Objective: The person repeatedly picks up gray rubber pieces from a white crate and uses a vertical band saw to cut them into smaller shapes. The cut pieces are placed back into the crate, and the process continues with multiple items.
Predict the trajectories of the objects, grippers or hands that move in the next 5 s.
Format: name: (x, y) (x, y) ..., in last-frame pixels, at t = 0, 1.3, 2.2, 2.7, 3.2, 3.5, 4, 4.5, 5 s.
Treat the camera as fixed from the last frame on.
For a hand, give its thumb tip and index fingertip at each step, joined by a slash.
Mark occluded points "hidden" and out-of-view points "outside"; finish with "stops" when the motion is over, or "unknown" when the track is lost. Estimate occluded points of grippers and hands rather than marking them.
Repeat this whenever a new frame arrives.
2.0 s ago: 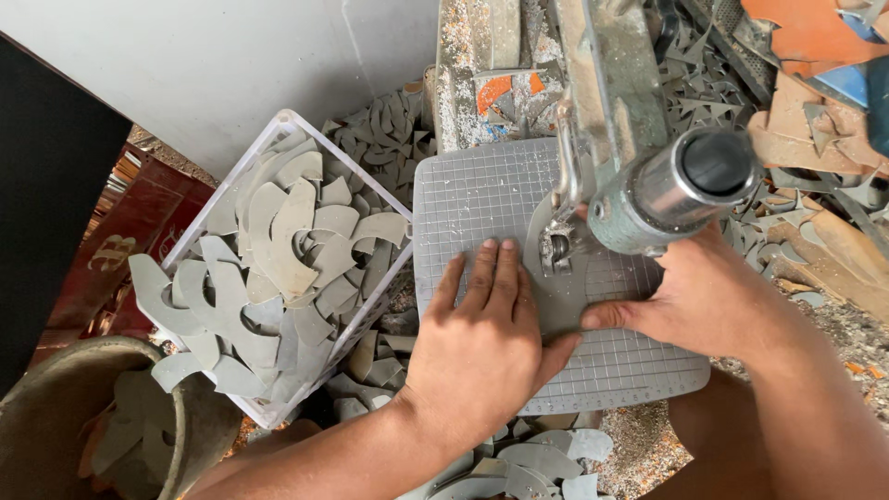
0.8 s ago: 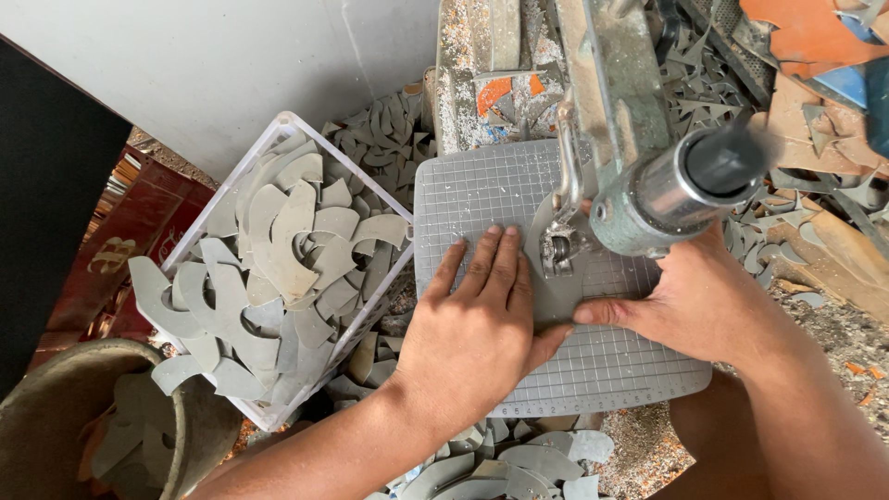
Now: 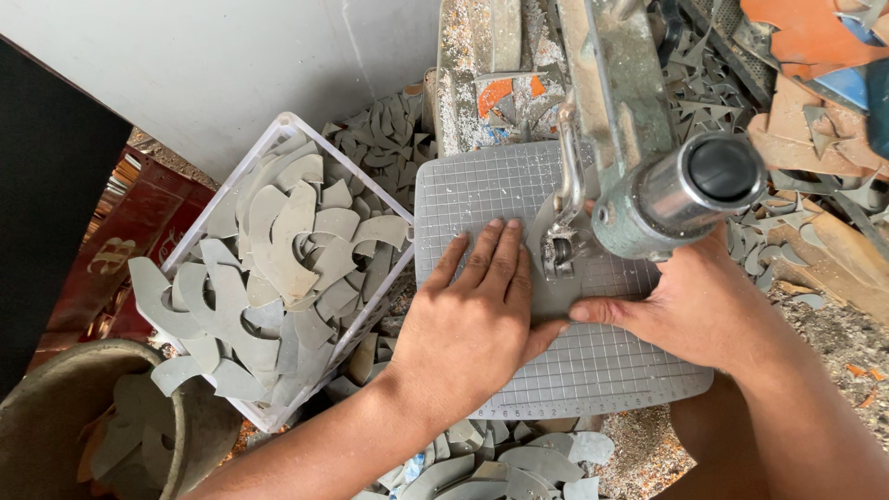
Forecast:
curved gray rubber piece: (558, 271) (555, 248) (549, 229) (546, 229) (543, 226) (541, 224) (543, 214) (545, 144) (271, 165)
left hand: (554, 330)/(512, 248) (543, 311)/(517, 230) (536, 292)/(521, 216) (535, 287)/(519, 214) (533, 282)/(517, 208) (534, 279)/(517, 206) (534, 274)/(518, 200) (506, 196)/(511, 158) (257, 204)/(243, 180)
right hand: (575, 318)/(589, 219) (562, 306)/(605, 224) (605, 263)/(611, 229) (606, 263)/(612, 228) (616, 261)/(634, 224) (599, 271)/(622, 228) (595, 276)/(625, 223) (601, 264)/(612, 224) (696, 203)/(735, 150)

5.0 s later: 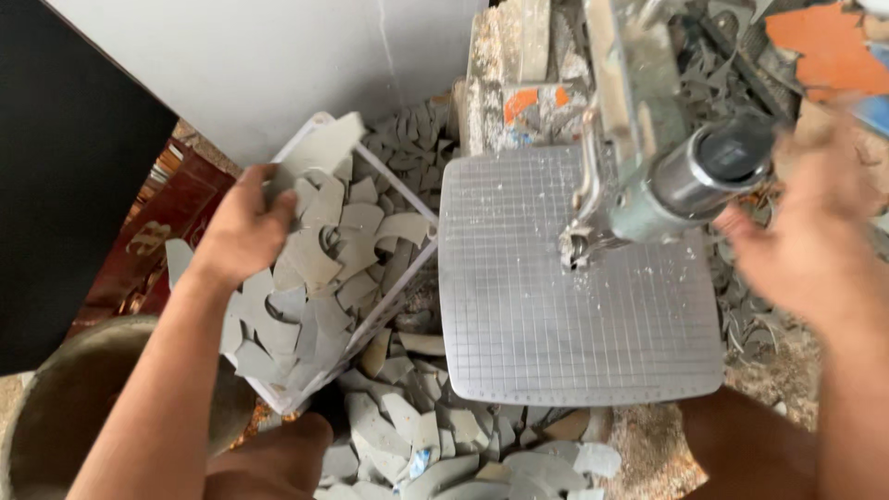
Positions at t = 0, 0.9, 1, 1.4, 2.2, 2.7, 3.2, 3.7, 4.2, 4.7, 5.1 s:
curved gray rubber piece: (314, 153) (253, 294) stops
curved gray rubber piece: hidden hidden hidden (796, 326) (567, 318) (555, 300) (553, 292) (556, 290) (564, 291) stops
left hand: (293, 193)/(281, 171) (236, 295)/(241, 291) (230, 291)/(233, 288) (266, 267)/(265, 251) (497, 389)/(496, 353) (498, 316)/(482, 273) (496, 295)/(485, 254) (502, 298)/(486, 256) (507, 313)/(490, 272) (518, 321)/(493, 284) (526, 333)/(506, 295)
right hand: (715, 216)/(756, 165) (513, 374)/(529, 355) (527, 372)/(541, 353) (760, 293)/(769, 262) (626, 366)/(611, 335) (630, 354)/(642, 338) (628, 351)/(631, 329) (633, 333)/(639, 314) (652, 317)/(659, 292) (654, 294)/(661, 262) (656, 260)/(653, 247)

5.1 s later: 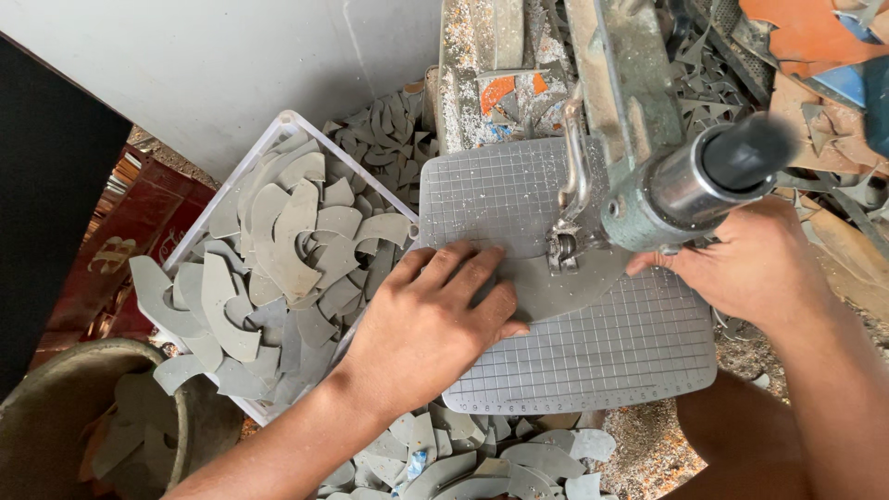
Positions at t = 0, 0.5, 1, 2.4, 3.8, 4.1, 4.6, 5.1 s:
curved gray rubber piece: (558, 287) (567, 284) (565, 278) (558, 274) (553, 259) (551, 260) (546, 244) (544, 235)
left hand: (516, 337)/(493, 299) (535, 340)/(509, 310) (554, 337)/(534, 312) (551, 368)/(536, 311) (586, 397)/(555, 301) (552, 407)/(521, 294) (559, 400)/(527, 286) (562, 388)/(529, 281)
right hand: (643, 251)/(639, 237) (664, 200)/(679, 192) (645, 193)/(657, 156) (589, 343)/(603, 291) (598, 296)/(607, 252) (556, 345)/(594, 320) (567, 339)/(595, 321) (574, 329)/(603, 314)

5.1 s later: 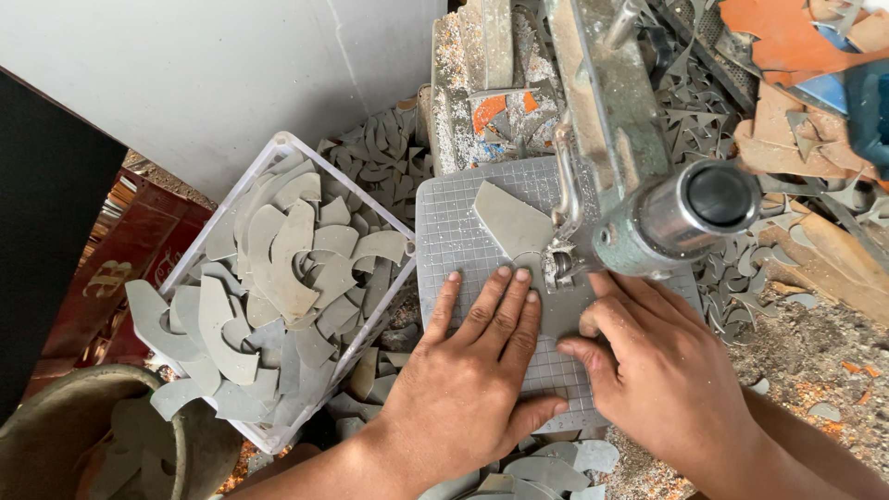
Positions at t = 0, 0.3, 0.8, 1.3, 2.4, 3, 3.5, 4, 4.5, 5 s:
curved gray rubber piece: (539, 253) (536, 248) (526, 240) (520, 233) (513, 226) (507, 223) (505, 222) (505, 219) (501, 196) (183, 266)
left hand: (562, 406)/(526, 299) (566, 407)/(530, 301) (565, 404)/(532, 301) (560, 399)/(531, 299) (562, 391)/(532, 295) (560, 388)/(528, 290) (563, 386)/(529, 287) (566, 385)/(531, 285) (488, 225)/(422, 143) (154, 291)/(170, 288)
right hand: (572, 345)/(601, 330) (577, 340)/(602, 318) (584, 330)/(606, 314) (584, 319)/(605, 311) (595, 299)/(604, 282) (595, 286)/(596, 274) (599, 281)/(600, 268) (603, 281)/(600, 270) (711, 150)/(738, 148) (599, 350)/(619, 349)

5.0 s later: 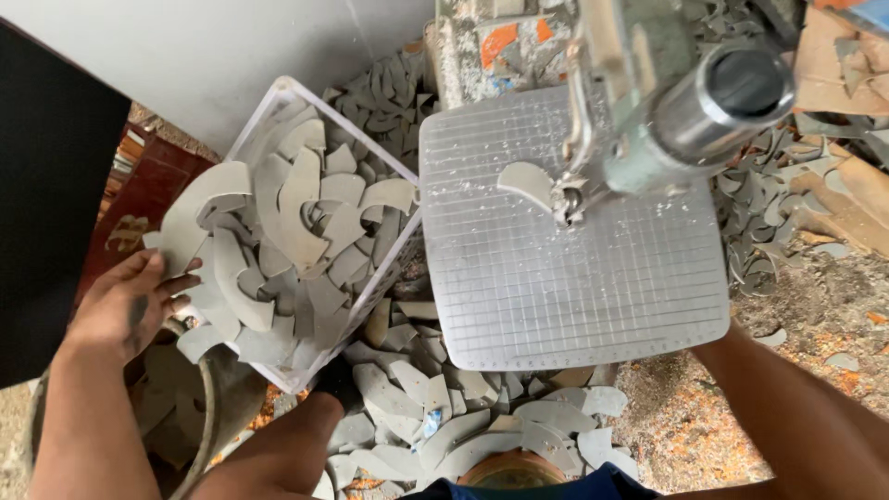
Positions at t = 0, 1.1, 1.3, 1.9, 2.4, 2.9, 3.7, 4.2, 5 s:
curved gray rubber piece: (192, 215) (215, 257) (217, 269) stops
curved gray rubber piece: hidden (601, 352) (604, 405) (551, 279) (550, 255) (556, 253) (558, 249) (565, 252) (570, 251)
left hand: (166, 241)/(182, 239) (235, 284)/(238, 285) (234, 276)/(231, 271) (491, 335)/(487, 276) (493, 267)/(490, 212) (500, 272)/(492, 214) (520, 288)/(511, 235) (536, 294)/(530, 248) (555, 294)/(550, 248)
right hand: (611, 299)/(632, 298) (610, 332)/(606, 319) (655, 393)/(632, 374) (633, 327)/(617, 315) (606, 297)/(610, 280) (617, 286)/(617, 271) (628, 249)/(632, 229) (650, 220)/(663, 196) (665, 206)/(685, 181)

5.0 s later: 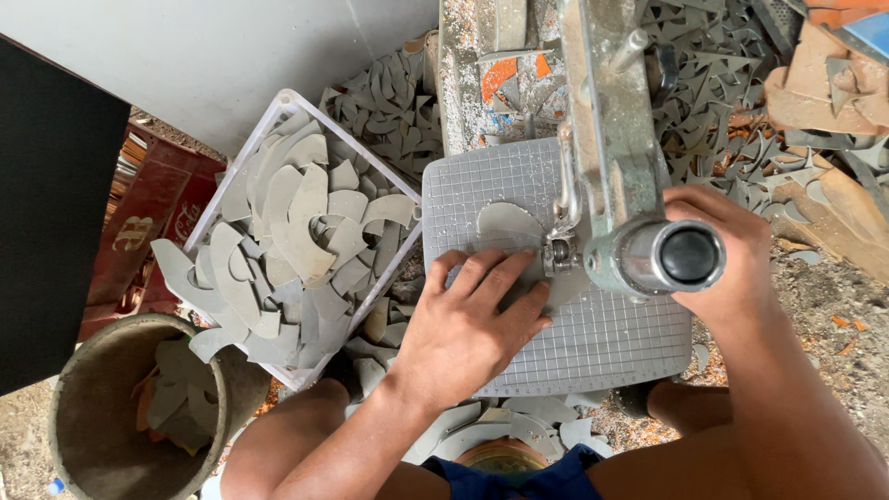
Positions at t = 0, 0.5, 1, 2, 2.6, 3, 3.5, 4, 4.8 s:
curved gray rubber piece: (558, 285) (560, 287) (545, 290) (551, 265) (547, 251) (546, 246) (543, 243) (543, 246) (537, 240)
small gray rubber offcut: (508, 221) (508, 221) (508, 221) (508, 221) (508, 221) (508, 221) (508, 221) (398, 58) hidden
left hand: (543, 328)/(540, 287) (553, 346)/(543, 285) (506, 351)/(506, 310) (544, 356)/(537, 306) (557, 350)/(550, 304) (573, 349)/(558, 297) (587, 340)/(564, 288) (491, 250)/(476, 199) (521, 308)/(514, 256)
right hand: (646, 243)/(665, 223) (642, 250)/(657, 224) (562, 332)/(583, 283) (573, 305)/(581, 270) (582, 298)/(583, 272) (584, 289)/(580, 239) (592, 278)/(580, 227) (544, 325)/(590, 276) (548, 324)/(582, 294)

